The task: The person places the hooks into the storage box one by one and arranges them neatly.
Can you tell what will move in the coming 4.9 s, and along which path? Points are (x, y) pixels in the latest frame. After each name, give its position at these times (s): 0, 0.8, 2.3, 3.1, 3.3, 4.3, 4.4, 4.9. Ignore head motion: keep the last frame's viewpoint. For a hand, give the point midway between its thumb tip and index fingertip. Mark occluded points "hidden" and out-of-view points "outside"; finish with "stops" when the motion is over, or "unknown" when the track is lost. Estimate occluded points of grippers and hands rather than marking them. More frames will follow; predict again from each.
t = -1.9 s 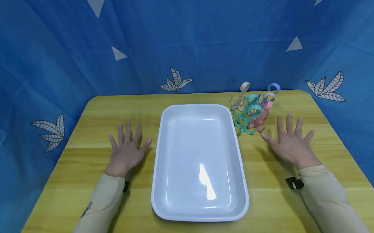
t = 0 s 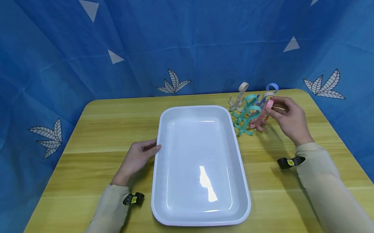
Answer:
pink plastic hook: (262, 116) (279, 116) (236, 122) (203, 119) (199, 118) (183, 120) stops
right hand: (269, 103) (287, 104) (240, 110) (202, 109) (198, 107) (182, 110) (183, 109) (188, 107)

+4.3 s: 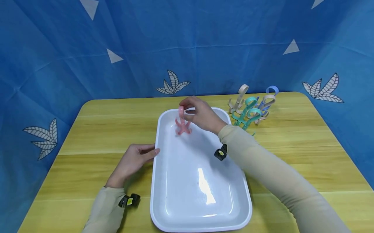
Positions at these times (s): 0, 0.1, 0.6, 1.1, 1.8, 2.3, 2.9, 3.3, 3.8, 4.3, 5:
right hand: (182, 111) (182, 110) (188, 109) (210, 111) (249, 107) (261, 106) (260, 107) (257, 109) (256, 110) (257, 111) (262, 108)

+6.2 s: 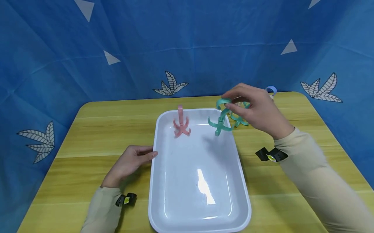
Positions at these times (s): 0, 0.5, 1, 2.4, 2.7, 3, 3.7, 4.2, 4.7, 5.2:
green plastic hook: (222, 118) (217, 120) (211, 122) stops
right hand: (225, 103) (218, 106) (212, 109) (225, 105) (236, 102) (241, 99) (253, 96) (250, 100) stops

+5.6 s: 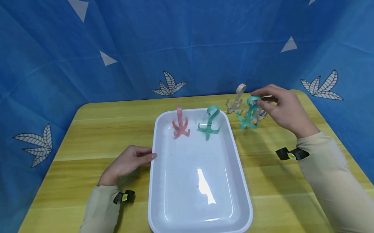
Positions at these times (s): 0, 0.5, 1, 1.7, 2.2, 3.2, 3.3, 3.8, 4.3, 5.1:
green plastic hook: (251, 113) (251, 119) (248, 124) (225, 129) (209, 134) (189, 140) (188, 140) (183, 143) stops
right hand: (254, 98) (255, 103) (252, 109) (228, 115) (209, 122) (187, 130) (185, 130) (180, 134) (183, 133) (212, 120)

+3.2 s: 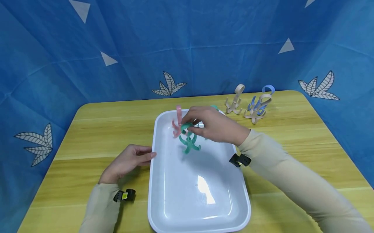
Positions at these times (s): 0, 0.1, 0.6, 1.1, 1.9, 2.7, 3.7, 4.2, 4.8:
green plastic hook: (189, 138) (188, 139) (183, 143) stops
right hand: (186, 128) (184, 129) (180, 132) (182, 132) (210, 119) (233, 112) (266, 97) stops

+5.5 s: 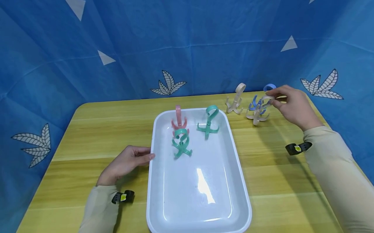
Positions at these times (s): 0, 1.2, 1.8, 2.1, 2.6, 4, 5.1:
beige plastic hook: (261, 111) (264, 118) (269, 121) (268, 125) (263, 129) (225, 136) (214, 144)
right hand: (269, 97) (274, 104) (284, 103) (281, 106) (272, 111) (227, 123) (216, 133)

